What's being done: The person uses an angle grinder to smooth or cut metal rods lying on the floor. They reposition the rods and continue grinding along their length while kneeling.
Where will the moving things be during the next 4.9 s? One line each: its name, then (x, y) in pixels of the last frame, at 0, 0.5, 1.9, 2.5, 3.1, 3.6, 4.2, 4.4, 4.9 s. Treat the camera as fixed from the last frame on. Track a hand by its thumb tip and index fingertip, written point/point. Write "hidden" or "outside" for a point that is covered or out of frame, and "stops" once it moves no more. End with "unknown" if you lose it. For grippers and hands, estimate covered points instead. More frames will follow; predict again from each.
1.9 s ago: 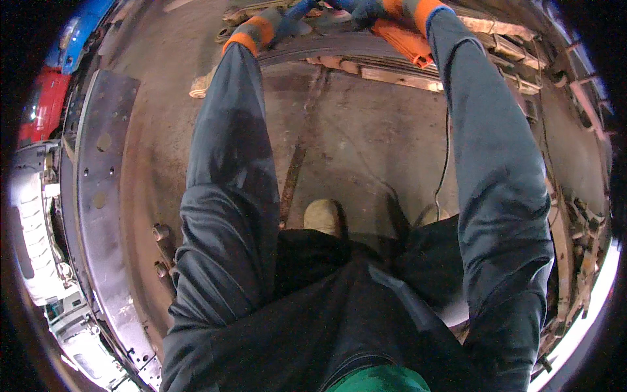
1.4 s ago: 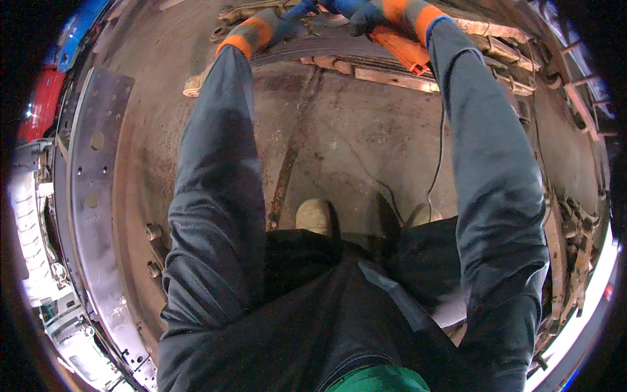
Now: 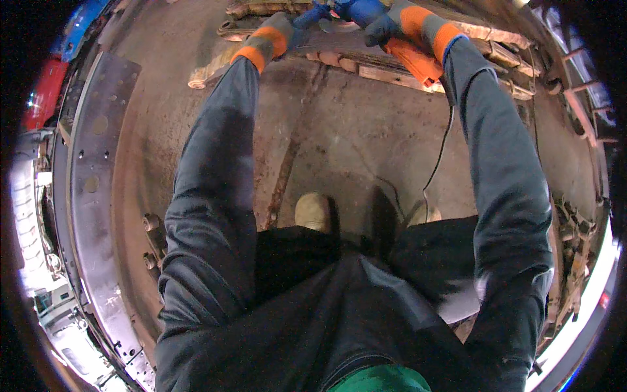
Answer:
blue and orange angle grinder: (370, 14) (407, 13) (398, 13) (377, 45) (395, 72) (418, 74) (457, 75) (424, 80) (416, 68)
left hand: (294, 33)/(283, 28) (309, 21)/(311, 20) (331, 22)/(313, 16) (310, 51)/(296, 55) (330, 83)/(303, 68) (354, 87)/(334, 82) (390, 81)/(379, 77) (352, 91)/(341, 87) (349, 75)/(328, 72)
right hand: (360, 38)/(364, 25) (407, 36)/(413, 31) (400, 39)/(398, 31) (381, 66)/(384, 59) (405, 87)/(411, 89) (425, 87)/(428, 86) (460, 101)/(458, 94) (435, 104)/(433, 87) (424, 94)/(429, 80)

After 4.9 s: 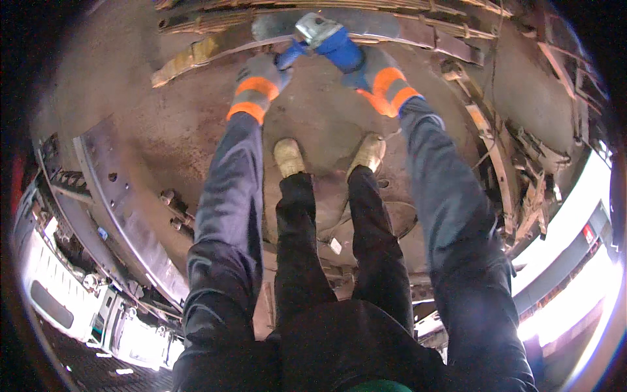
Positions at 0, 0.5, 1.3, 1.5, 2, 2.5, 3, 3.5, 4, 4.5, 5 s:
blue and orange angle grinder: (345, 54) (327, 49) (272, 66) (266, 64) (300, 37) (264, 59) (373, 67) (433, 39) (419, 27) (426, 23) (427, 21)
left hand: (289, 70)/(273, 66) (278, 73)/(263, 69) (242, 93)/(233, 87) (231, 84)/(223, 77) (247, 45)/(232, 39) (219, 75)/(208, 65) (320, 58)/(310, 44) (371, 18)/(363, 3) (357, 7)/outside (361, 1)/outside (371, 8)/outside
right hand: (348, 85)/(356, 64) (329, 76)/(337, 59) (277, 88)/(287, 69) (270, 86)/(280, 68) (287, 62)/(302, 50) (268, 85)/(280, 69) (367, 90)/(381, 77) (424, 61)/(429, 57) (411, 43)/(421, 37) (415, 40)/(424, 32) (415, 46)/(425, 38)

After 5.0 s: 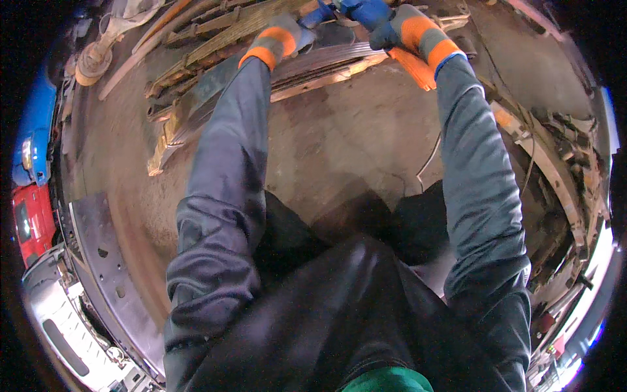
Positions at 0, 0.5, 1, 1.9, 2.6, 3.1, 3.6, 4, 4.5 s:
blue and orange angle grinder: (375, 16) (386, 23) (388, 28) (410, 42) (392, 26) (383, 17) (392, 21) (406, 24) (386, 21)
left hand: (315, 35)/(293, 38) (317, 37)/(301, 32) (318, 38)/(307, 32) (333, 44)/(317, 34) (329, 34)/(310, 29) (332, 30)/(307, 24) (333, 30)/(314, 29) (350, 31)/(333, 26) (324, 33)/(308, 31)
right hand: (376, 46)/(385, 35) (384, 53)/(393, 42) (385, 56)/(396, 47) (403, 71)/(419, 64) (395, 49)/(406, 43) (387, 41)/(390, 35) (394, 46)/(403, 42) (408, 50)/(419, 44) (386, 46)/(396, 43)

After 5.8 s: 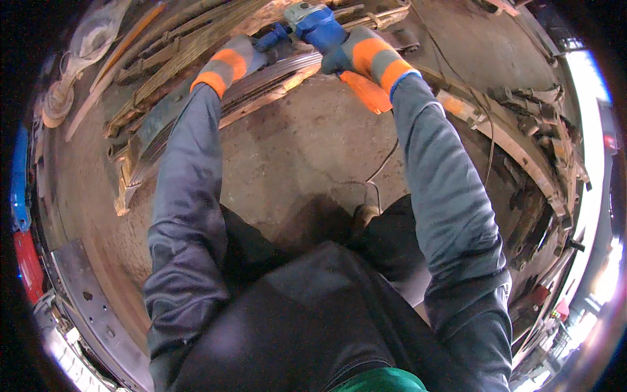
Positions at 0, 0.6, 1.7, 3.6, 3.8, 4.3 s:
blue and orange angle grinder: (328, 36) (316, 41) (346, 41) (348, 45) (348, 44) (358, 54)
left hand: (270, 55)/(253, 51) (259, 59)/(241, 56) (284, 54)/(273, 47) (291, 54)/(276, 50) (287, 57)/(272, 51) (296, 63)/(278, 55)
right hand: (330, 67)/(340, 58) (318, 74)/(330, 63) (340, 69)/(353, 60) (345, 70)/(355, 56) (344, 67)/(352, 56) (354, 84)/(363, 69)

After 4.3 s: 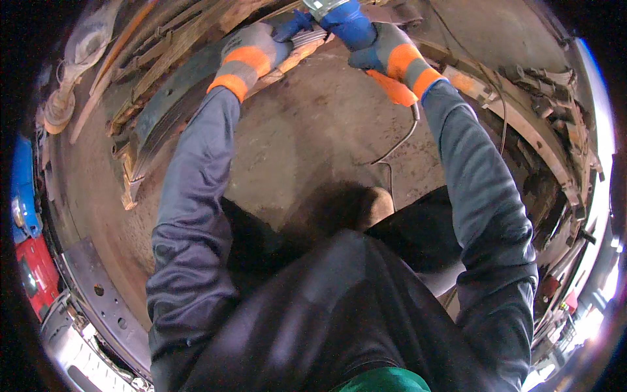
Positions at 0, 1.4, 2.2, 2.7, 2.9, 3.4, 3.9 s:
blue and orange angle grinder: (355, 29) (361, 5) (347, 8) (368, 22) (365, 20) (354, 7) (356, 6)
left hand: (288, 43)/(270, 37) (292, 14)/(285, 13) (286, 26)/(270, 27) (297, 22)/(283, 16) (296, 16)/(284, 9) (292, 13)/(281, 4) outside
right hand: (352, 61)/(362, 45) (366, 14)/(363, 12) (343, 30)/(346, 27) (354, 46)/(360, 43) (348, 48)/(357, 45) (342, 31)/(353, 28) (336, 34)/(360, 30)

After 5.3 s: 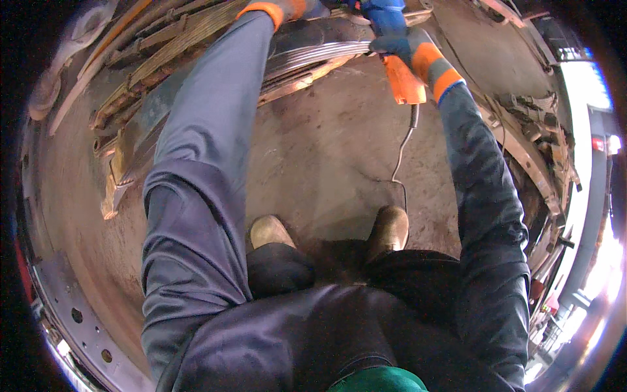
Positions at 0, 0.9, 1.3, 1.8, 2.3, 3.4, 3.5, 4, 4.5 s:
blue and orange angle grinder: (389, 24) (401, 37) (410, 43) (415, 47) (418, 49) (400, 29) (405, 30) (412, 46) (413, 66)
left hand: (336, 9)/outside (348, 6)/outside (357, 5)/outside (367, 6)/outside (366, 9)/outside outside outside (362, 9)/(357, 3) (375, 18)/(370, 12)
right hand: (376, 46)/(384, 49) (394, 60)/(388, 65) (401, 65)/(389, 64) (408, 73)/(398, 71) (411, 70)/(404, 74) (390, 52)/(381, 51) (395, 57)/(387, 57) (394, 59)/(397, 61) (390, 75)/(395, 71)

